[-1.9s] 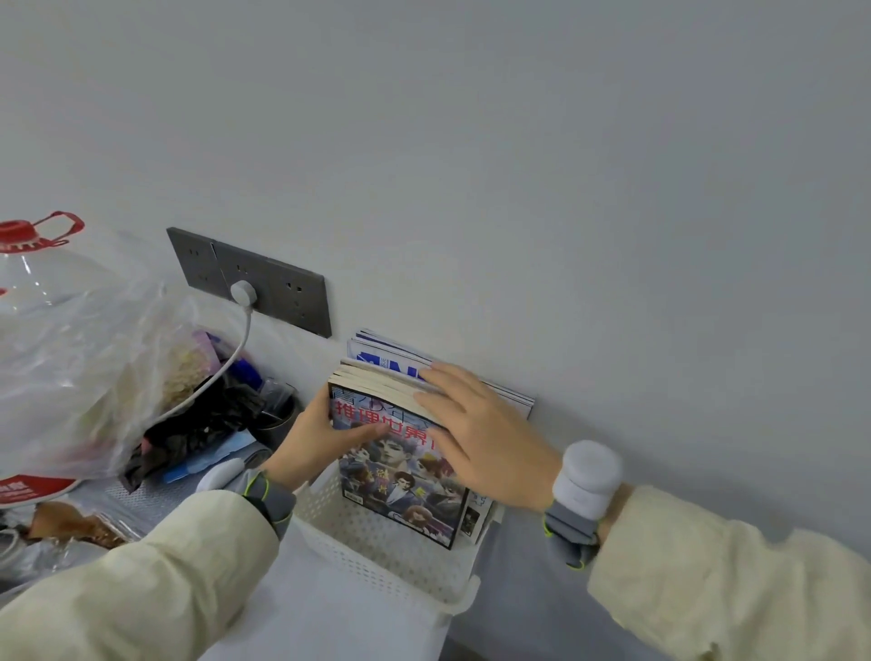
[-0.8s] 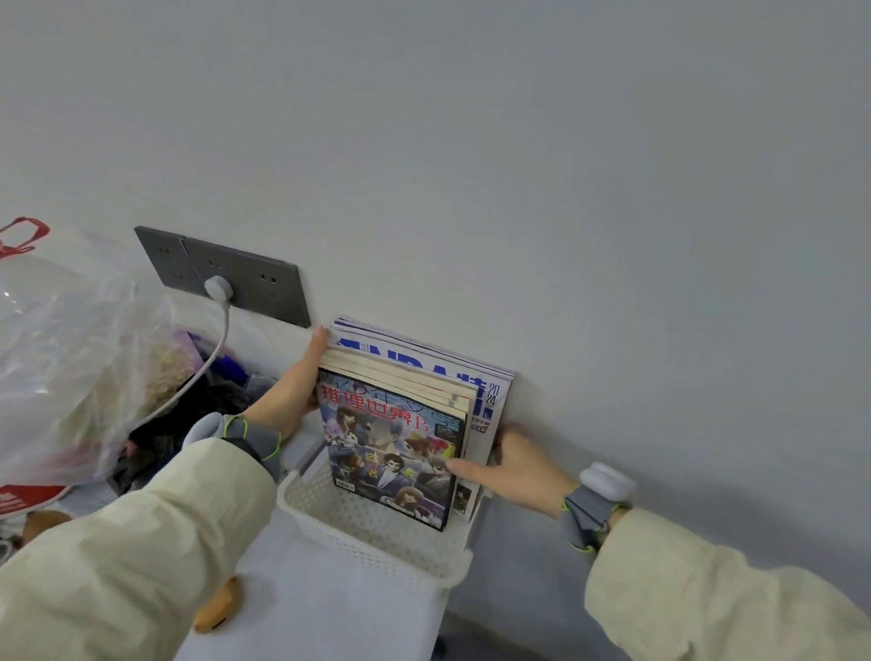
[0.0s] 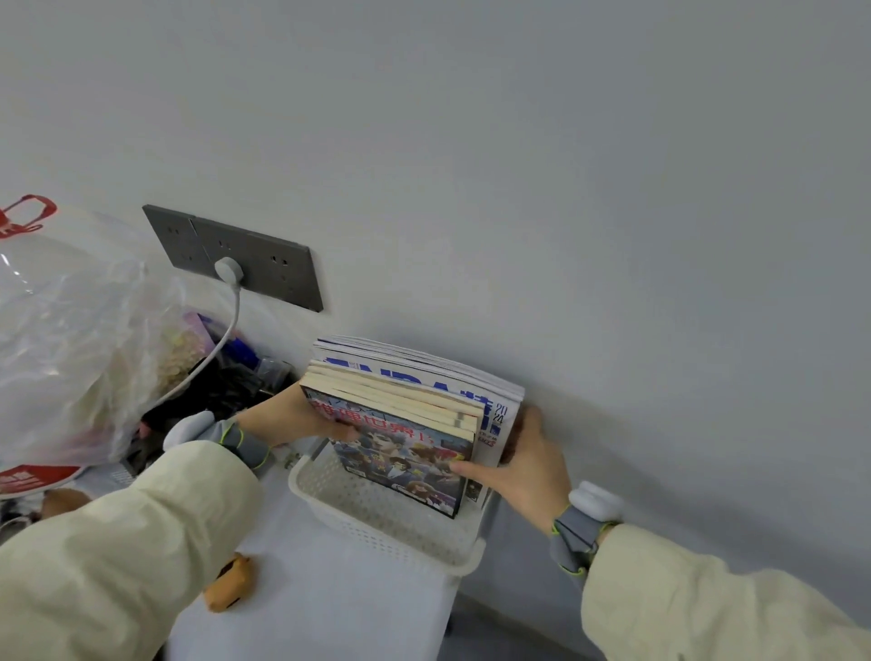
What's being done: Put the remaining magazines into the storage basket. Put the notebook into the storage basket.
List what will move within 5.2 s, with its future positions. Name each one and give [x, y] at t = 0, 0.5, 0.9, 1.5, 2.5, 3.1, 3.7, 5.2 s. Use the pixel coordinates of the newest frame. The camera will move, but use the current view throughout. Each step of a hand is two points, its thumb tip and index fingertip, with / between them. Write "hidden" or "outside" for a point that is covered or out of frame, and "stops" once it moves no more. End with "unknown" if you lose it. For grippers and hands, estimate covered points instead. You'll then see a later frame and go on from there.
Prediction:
stack of magazines: [404, 433] [405, 429] [413, 418] [416, 419] [425, 395] stops
left hand: [354, 436]/[367, 394] [363, 432]/[374, 394] [372, 405]/[384, 365] [374, 407]/[375, 395] outside unknown
right hand: [448, 464]/[497, 417] [463, 462]/[465, 437] [452, 450]/[481, 436] [476, 434]/[507, 450] outside/[309, 635] outside unknown

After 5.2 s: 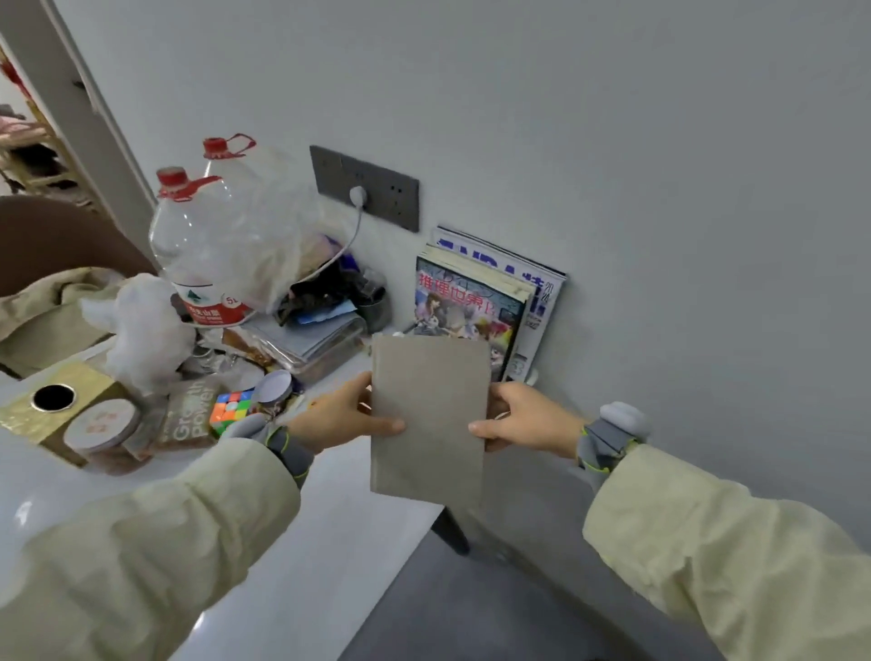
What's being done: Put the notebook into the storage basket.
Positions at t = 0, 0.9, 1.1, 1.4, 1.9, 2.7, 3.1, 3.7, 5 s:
gray-beige notebook: [429, 420] [439, 336] [439, 334] [440, 331] [437, 329] [433, 336] [439, 332] [438, 339] [442, 349]
left hand: [403, 425]/[397, 377] [411, 337]/[413, 319] [413, 332]/[411, 308] [421, 337]/[425, 302] [431, 327]/[438, 278] [427, 335]/[430, 274] [428, 338]/[441, 280] [425, 344]/[434, 308] [427, 347]/[420, 330]
right hand: [470, 427]/[462, 410] [459, 360]/[472, 368] [459, 360]/[471, 365] [462, 358]/[489, 378] [484, 339]/[511, 332] [506, 347]/[539, 362] [488, 346]/[519, 325] [490, 348]/[509, 336] [506, 397]/[511, 395]

